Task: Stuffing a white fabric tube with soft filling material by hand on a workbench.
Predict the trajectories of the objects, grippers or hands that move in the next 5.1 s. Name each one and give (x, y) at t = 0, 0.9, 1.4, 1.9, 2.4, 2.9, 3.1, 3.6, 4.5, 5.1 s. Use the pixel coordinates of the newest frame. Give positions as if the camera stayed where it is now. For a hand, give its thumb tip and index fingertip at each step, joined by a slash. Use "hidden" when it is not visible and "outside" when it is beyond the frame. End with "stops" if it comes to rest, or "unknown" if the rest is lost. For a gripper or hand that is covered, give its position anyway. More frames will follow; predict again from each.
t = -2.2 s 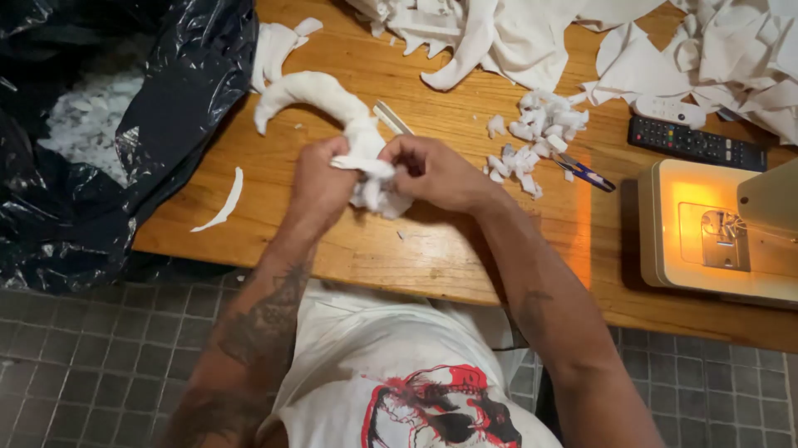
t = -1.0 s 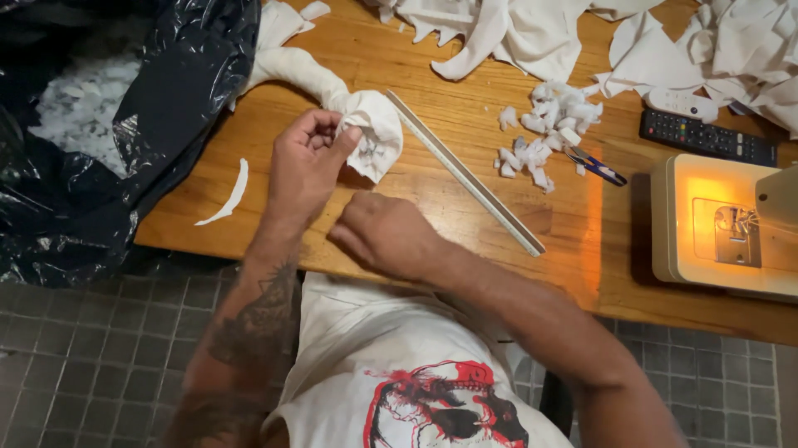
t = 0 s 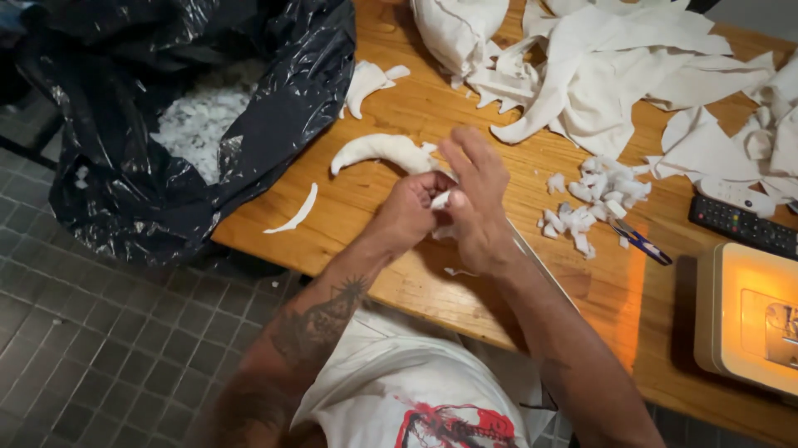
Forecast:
white horn-shaped fabric tube: (414, 158) (444, 163) (426, 150) (445, 168) (476, 158) (468, 141) (457, 134) (451, 163) (438, 146) (432, 141)
clump of white filling scraps: (611, 184) (611, 184) (611, 184) (604, 195) (570, 188) (477, 186) (460, 191) hidden hidden hidden
left hand: (470, 219)/(463, 200) (433, 211)/(426, 196) (392, 193)/(387, 190) (457, 234)/(442, 220) (511, 184)/(495, 194) (459, 148)/(482, 167) (459, 162)/(468, 175) (471, 210)/(442, 210) (418, 197)/(418, 193) (442, 199)/(423, 198)
right hand: (457, 196)/(444, 141) (436, 207)/(433, 181) (453, 208)/(458, 166) (606, 155)/(610, 158) (598, 182)/(588, 163) (494, 190)/(485, 159) (473, 187)/(480, 139) (448, 211)/(466, 193) (456, 196)/(462, 184) (462, 197)/(467, 162)

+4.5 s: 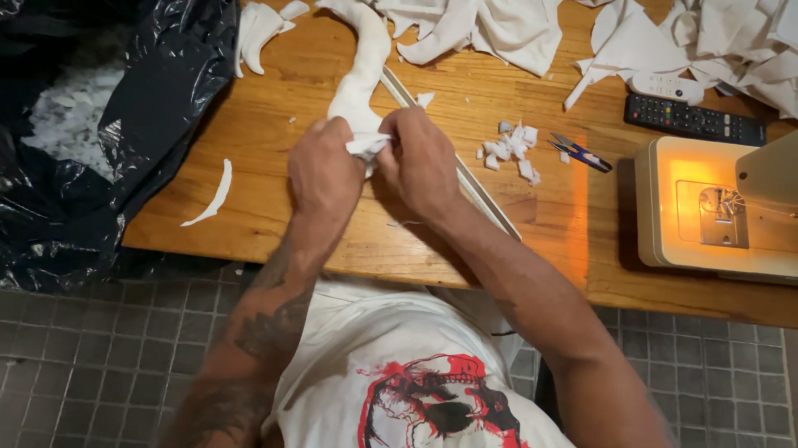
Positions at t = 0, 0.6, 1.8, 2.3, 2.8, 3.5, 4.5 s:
long ruler: (461, 171) (461, 171) (461, 171) (461, 171) (434, 154) (432, 147) (432, 147)
small clump of white filling scraps: (511, 148) (511, 148) (499, 147) (500, 167) (452, 177) (372, 193) (371, 182)
left hand: (347, 152)/(344, 147) (370, 149)/(349, 151) (350, 228)/(350, 223) (422, 237)/(428, 232) (389, 202)/(379, 183) (373, 173)/(363, 167) (352, 158)/(376, 114)
right hand: (384, 142)/(387, 128) (388, 143)/(383, 102) (460, 144)/(488, 132) (471, 171)/(476, 158) (454, 176)/(453, 164) (374, 232)/(389, 183) (385, 195)/(385, 196)

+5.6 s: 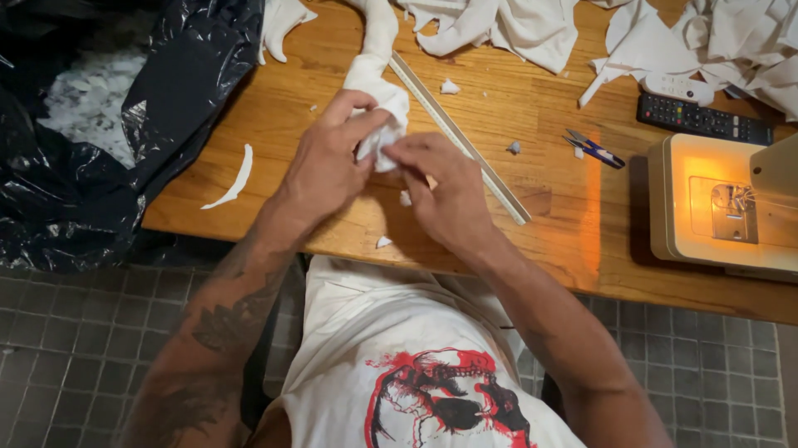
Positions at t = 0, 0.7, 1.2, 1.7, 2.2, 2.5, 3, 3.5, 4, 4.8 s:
white horn-shaped fabric tube: (368, 78) (358, 77) (345, 74) (346, 85) (349, 83) (360, 92) (360, 92) (360, 92) (360, 92) (354, 88)
left hand: (378, 155)/(394, 121) (377, 160)/(378, 92) (354, 152)/(355, 91) (358, 160)/(354, 106) (363, 150)/(365, 113) (361, 175)/(355, 166) (390, 186)/(421, 169) (386, 164)/(406, 180) (375, 178)/(431, 200) (367, 161)/(360, 155)
right hand: (400, 169)/(386, 153) (449, 82)/(448, 65) (409, 165)/(404, 154) (448, 237)/(448, 215) (358, 219)/(379, 214) (386, 189)/(394, 185) (388, 181)/(420, 121) (419, 229)/(405, 215) (407, 241)/(401, 231) (379, 167)/(378, 157)

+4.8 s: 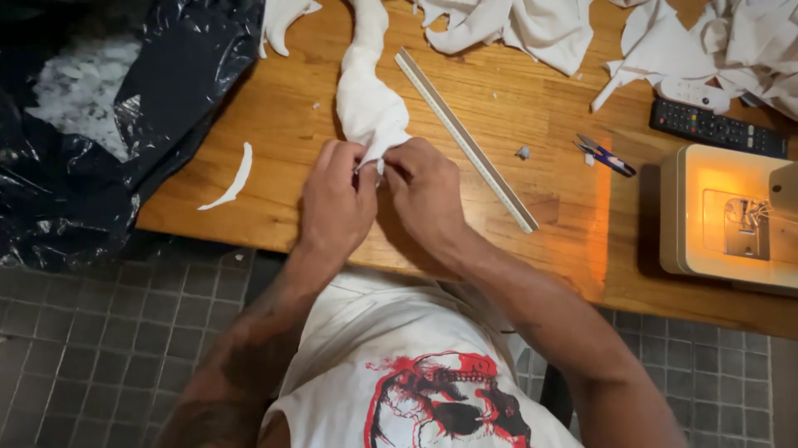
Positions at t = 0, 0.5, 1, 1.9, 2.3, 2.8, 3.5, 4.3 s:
white horn-shaped fabric tube: (362, 87) (350, 67) (365, 69) (362, 63) (369, 71) (375, 67) (379, 77) (344, 55)
left hand: (372, 163)/(365, 156) (387, 143)/(388, 159) (373, 135)/(346, 96) (403, 129)/(390, 125) (413, 151)/(400, 153) (366, 141)/(375, 108) (389, 139)/(387, 129) (366, 119)/(379, 89)
right hand: (385, 168)/(384, 158) (367, 114)/(378, 80) (402, 124)/(394, 94) (397, 135)/(379, 92) (390, 119)/(404, 86) (389, 116)/(384, 90) (385, 117)/(410, 99) (386, 121)/(384, 115)

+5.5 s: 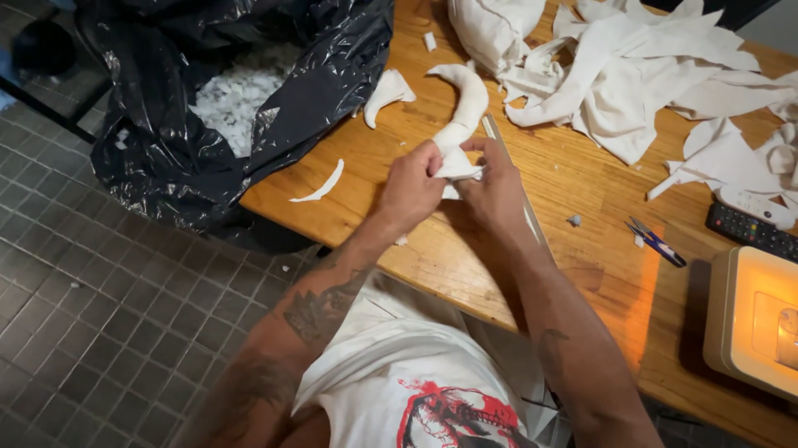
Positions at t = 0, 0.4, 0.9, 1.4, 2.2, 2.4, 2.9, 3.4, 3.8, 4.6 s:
white horn-shaped fabric tube: (459, 128) (462, 124) (476, 123) (475, 127) (449, 134) (452, 124) (451, 142) stops
left hand: (441, 177)/(433, 175) (460, 180)/(444, 183) (460, 195)/(451, 198) (442, 194)/(441, 188) (444, 187)/(447, 173) (432, 176)/(442, 146) (428, 198)/(441, 184) (283, 92)/(288, 103) (287, 107)/(281, 78) (267, 123)/(237, 104)
right hand: (453, 174)/(465, 152) (470, 161)/(481, 148) (472, 162)/(467, 158) (459, 177)/(476, 155) (462, 175)/(475, 154) (472, 172)/(477, 132) (468, 199)/(467, 186) (393, 257)/(385, 247) (384, 247)/(386, 231) (408, 252)/(403, 235)

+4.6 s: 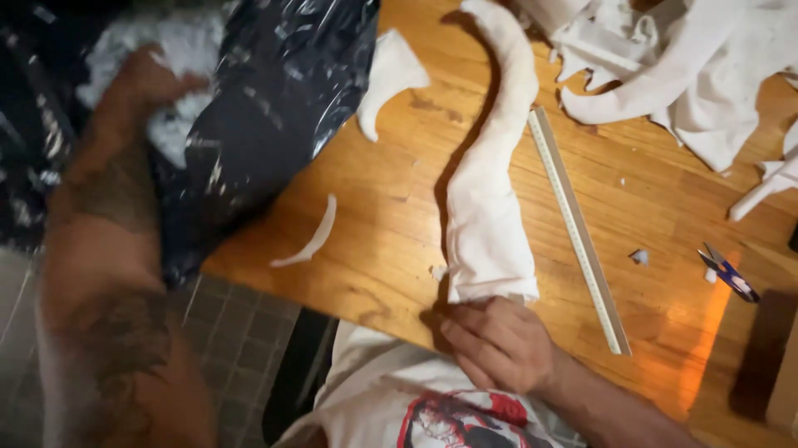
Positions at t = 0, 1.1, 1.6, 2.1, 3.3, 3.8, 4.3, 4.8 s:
white horn-shaped fabric tube: (489, 162) (489, 162) (489, 162) (511, 169) (536, 226) (536, 226) (536, 226) (524, 212)
long ruler: (579, 230) (788, 215) (792, 254) stops
large handful of white filling: (168, 81) (700, 227) (717, 254) (659, 196) (708, 233) (708, 231) (740, 249) (656, 228)
left hand: (209, 81)/(158, 51) (692, 260)/(690, 241) (672, 261)/(774, 204) (585, 304)/(576, 277) (623, 269)/(616, 244) (650, 191)/(659, 220) (777, 256)/(669, 306) (544, 316)/(515, 289)
right hand: (454, 347)/(446, 323) (746, 271)/(770, 274) (669, 289)/outside (655, 246)/(692, 215) (630, 282)/(650, 239) (632, 281)/(658, 263) (606, 258)/(631, 275) (625, 291)/(639, 291)

